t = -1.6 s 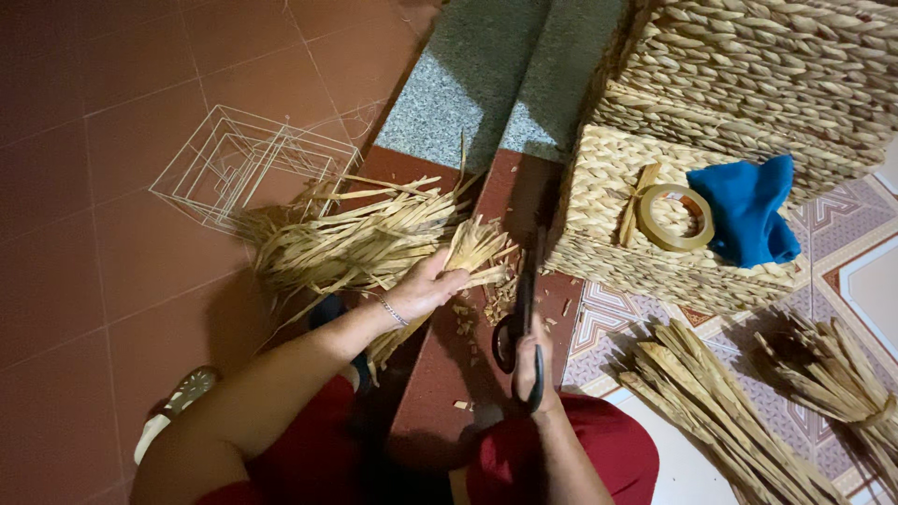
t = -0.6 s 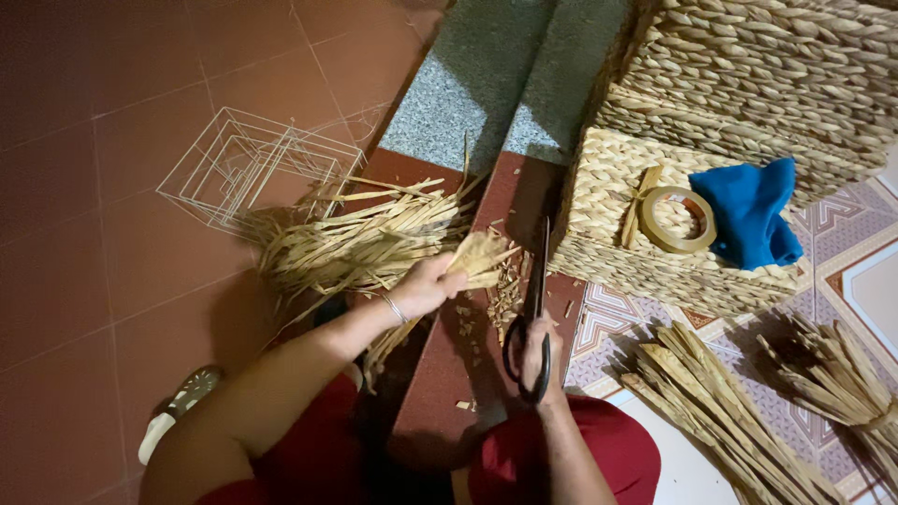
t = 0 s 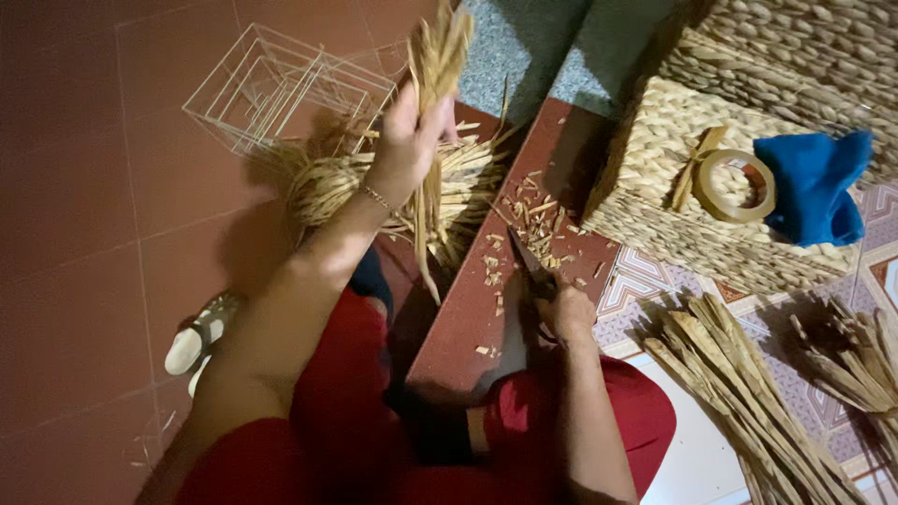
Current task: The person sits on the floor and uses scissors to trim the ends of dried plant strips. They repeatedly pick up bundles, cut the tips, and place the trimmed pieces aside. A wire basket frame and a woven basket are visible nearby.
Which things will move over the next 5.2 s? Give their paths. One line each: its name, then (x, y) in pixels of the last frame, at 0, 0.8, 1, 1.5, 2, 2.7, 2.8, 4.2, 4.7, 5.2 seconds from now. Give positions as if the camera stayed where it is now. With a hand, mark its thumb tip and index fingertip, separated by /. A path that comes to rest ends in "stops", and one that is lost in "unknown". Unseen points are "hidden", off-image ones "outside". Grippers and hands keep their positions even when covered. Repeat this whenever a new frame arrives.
black scissors: (535, 274) (548, 318) (548, 318) (548, 318) (548, 318) (538, 273) (538, 273) (560, 272) (561, 273) (609, 267)
handful of dried plant strips: (432, 126) (406, 135) (376, 152) (489, 238) (534, 245) (498, 196) (493, 197) (495, 202) (505, 223) (479, 197)
left hand: (447, 101)/(453, 98) (399, 78)/(414, 71) (299, 50)/(325, 53) (383, 136)/(326, 85) (508, 265)/(536, 215) (510, 207)/(507, 210) (507, 212)/(500, 211) (507, 208)/(491, 218) (515, 227)/(510, 225) (472, 207)/(460, 223)
right hand: (539, 302)/(551, 275) (412, 275)/(447, 216) (473, 272)/(478, 243) (541, 254)/(518, 233) (542, 250)/(537, 225) (539, 307)/(556, 281) (534, 311)/(552, 283) (542, 282)/(568, 248) (547, 281)/(558, 261) (626, 277)/(584, 258)

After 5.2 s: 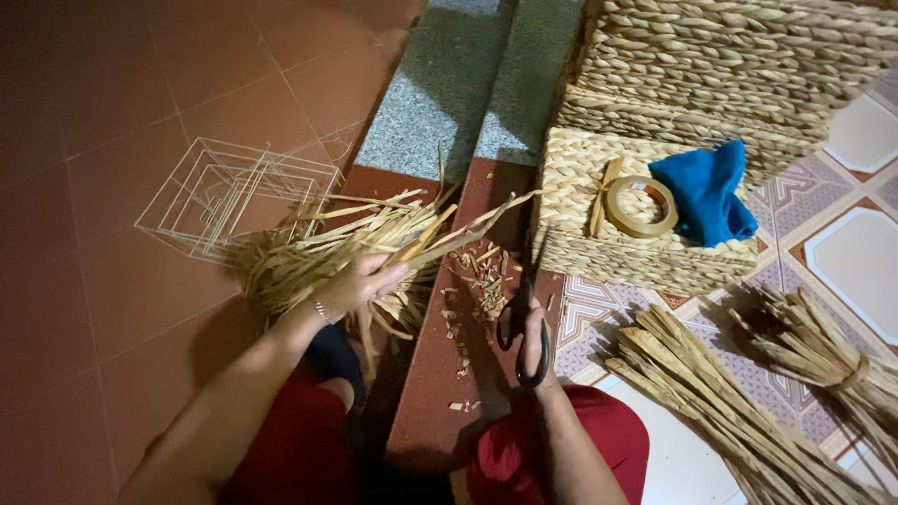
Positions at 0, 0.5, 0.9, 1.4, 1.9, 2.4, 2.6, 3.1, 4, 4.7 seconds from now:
black scissors: (526, 302) (535, 298) (541, 298) (514, 304) (496, 321) (483, 328) (479, 325) (491, 342) stops
handful of dried plant strips: (407, 260) (399, 278) (397, 269) (403, 273) (403, 258) (397, 250) (399, 240) (496, 289) (794, 459) hidden
left hand: (402, 270)/(395, 287) (399, 289)/(377, 304) (399, 278)/(395, 287) (405, 286)/(407, 286) (393, 260)/(406, 265) (406, 267)/(405, 264) (410, 258)/(410, 256) (507, 316)/(505, 309) (529, 332)/(536, 285) (424, 277)/(426, 242)
right hand: (543, 308)/(509, 296) (554, 302)/(519, 292) (548, 303)/(528, 300) (513, 318)/(520, 294) (478, 335)/(496, 322) (479, 357)/(496, 341) (457, 353)/(473, 327) (444, 336)/(449, 320) (823, 465)/(809, 466) (774, 469)/(769, 475)

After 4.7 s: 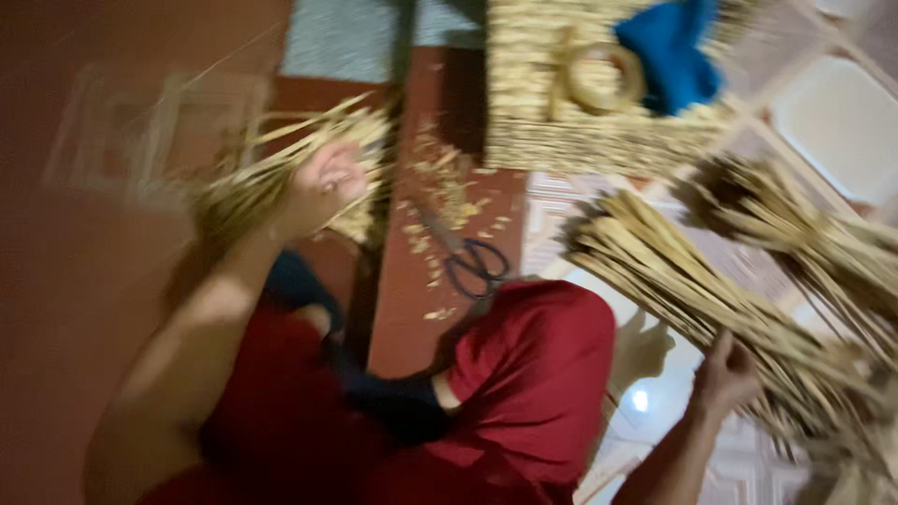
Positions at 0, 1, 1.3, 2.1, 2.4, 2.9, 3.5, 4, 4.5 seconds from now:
handful of dried plant strips: hidden hidden hidden hidden (323, 176) (301, 148) (283, 148) (408, 190) (403, 177)
loose pile of dried plant strips: (288, 182) (288, 182) (288, 182) (300, 211) (297, 221) (287, 217) stops
left hand: (358, 185)/(356, 145) (304, 180)/(281, 143) (320, 126)/(294, 97) (317, 176)/(300, 195) (319, 190)/(298, 191) (300, 164)/(284, 155) (297, 160)/(301, 159) (413, 199)/(424, 190) (403, 174)/(402, 163)
right hand: (728, 329)/(723, 335) (423, 195)/(427, 195) (427, 196)/(431, 195) (429, 195)/(431, 191) (423, 199)/(427, 195) (417, 210)/(422, 204) (427, 240)/(432, 236) (431, 191)/(428, 189) (423, 186)/(420, 176)

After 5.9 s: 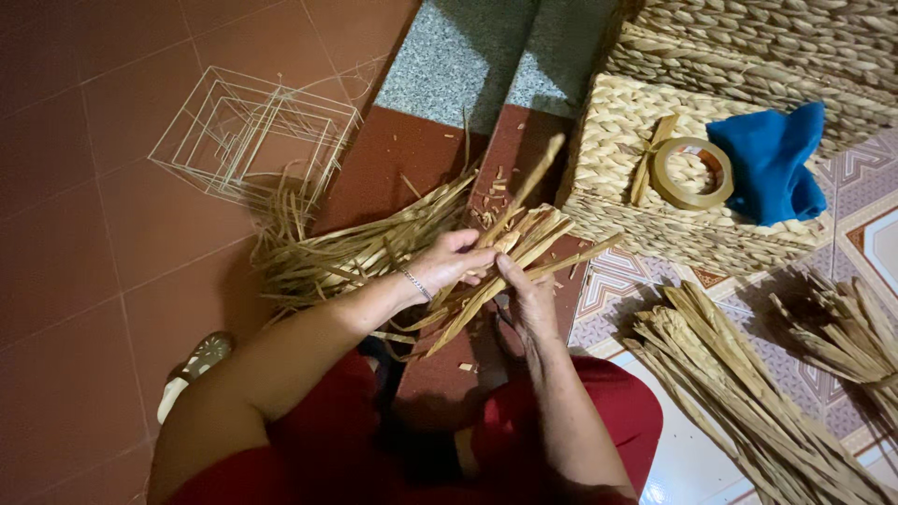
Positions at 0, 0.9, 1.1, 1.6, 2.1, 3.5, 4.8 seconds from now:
handful of dried plant strips: (494, 260) (500, 276) (504, 270) (465, 289) (464, 279) (409, 243) (430, 261)
left hand: (495, 253)/(495, 255) (477, 266)/(479, 253) (487, 275)/(483, 236) (489, 290)/(455, 273) (489, 262)/(500, 254) (440, 227)/(439, 240) (462, 262)/(457, 254)
right hand: (503, 261)/(503, 249) (521, 253)/(519, 241) (530, 245)/(530, 235) (459, 292)/(457, 282) (463, 284)/(461, 295) (455, 314)/(479, 315) (509, 326)/(522, 294)

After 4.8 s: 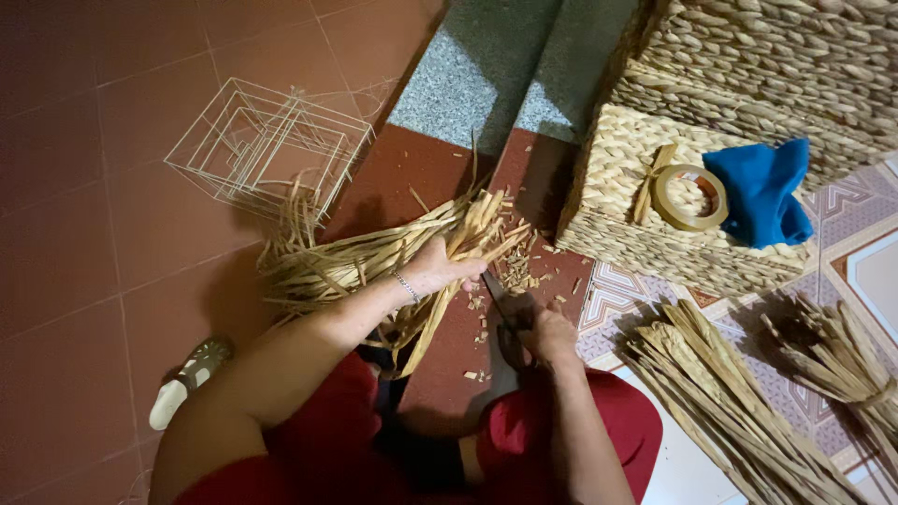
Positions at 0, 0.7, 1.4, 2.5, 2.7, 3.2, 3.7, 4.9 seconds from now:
black scissors: (505, 316) (503, 313) (535, 271) (559, 267) (552, 269) (564, 266) (581, 275) (639, 275)
handful of dried plant strips: (452, 264) (440, 259) (458, 252) (466, 254) (463, 256) (467, 262) (468, 259) (514, 299)
left hand: (483, 266)/(477, 259) (473, 258)/(470, 249) (487, 251)/(481, 244) (492, 240)/(489, 258) (494, 248)/(489, 250) (498, 263)/(487, 266) (499, 253)/(494, 242) (531, 286)/(523, 278)
right hand: (519, 333)/(532, 303) (504, 316)/(517, 300) (529, 300)/(506, 275) (542, 294)/(518, 275) (534, 295)/(513, 273) (539, 298)/(517, 273) (550, 294)/(522, 281) (540, 294)/(567, 274)

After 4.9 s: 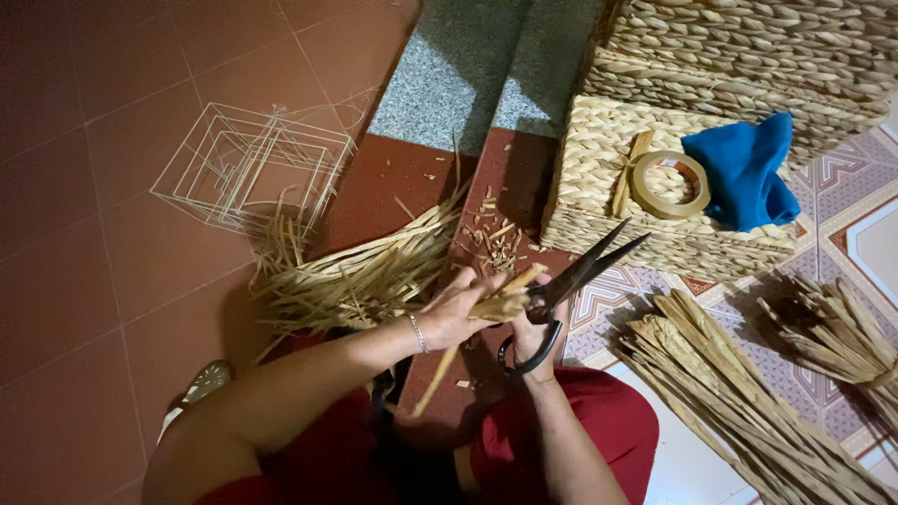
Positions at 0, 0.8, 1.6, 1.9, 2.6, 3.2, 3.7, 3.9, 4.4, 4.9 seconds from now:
black scissors: (554, 295) (550, 291) (510, 294) (497, 297) (505, 300) (529, 295) (510, 299) (493, 301) (493, 301) (498, 294)
handful of dried plant strips: (484, 309) (468, 303) (450, 280) (440, 273) (441, 277) (451, 287) (449, 288) (439, 287) (438, 284) (441, 278)
left hand: (500, 294)/(493, 285) (489, 298)/(474, 295) (475, 270)/(471, 261) (465, 267)/(461, 252) (463, 271)/(447, 268) (476, 292)/(460, 306) (472, 284)/(468, 304) (462, 280)/(459, 302) (456, 270)/(454, 294) (468, 273)/(452, 295)
right hand: (509, 301)/(536, 278) (505, 298)/(529, 276) (505, 300)/(494, 286) (490, 308)/(486, 282) (511, 303)/(492, 301) (501, 306)/(511, 284) (501, 312)/(494, 293) (482, 316)/(487, 285) (492, 314)/(485, 293) (505, 317)/(482, 299)

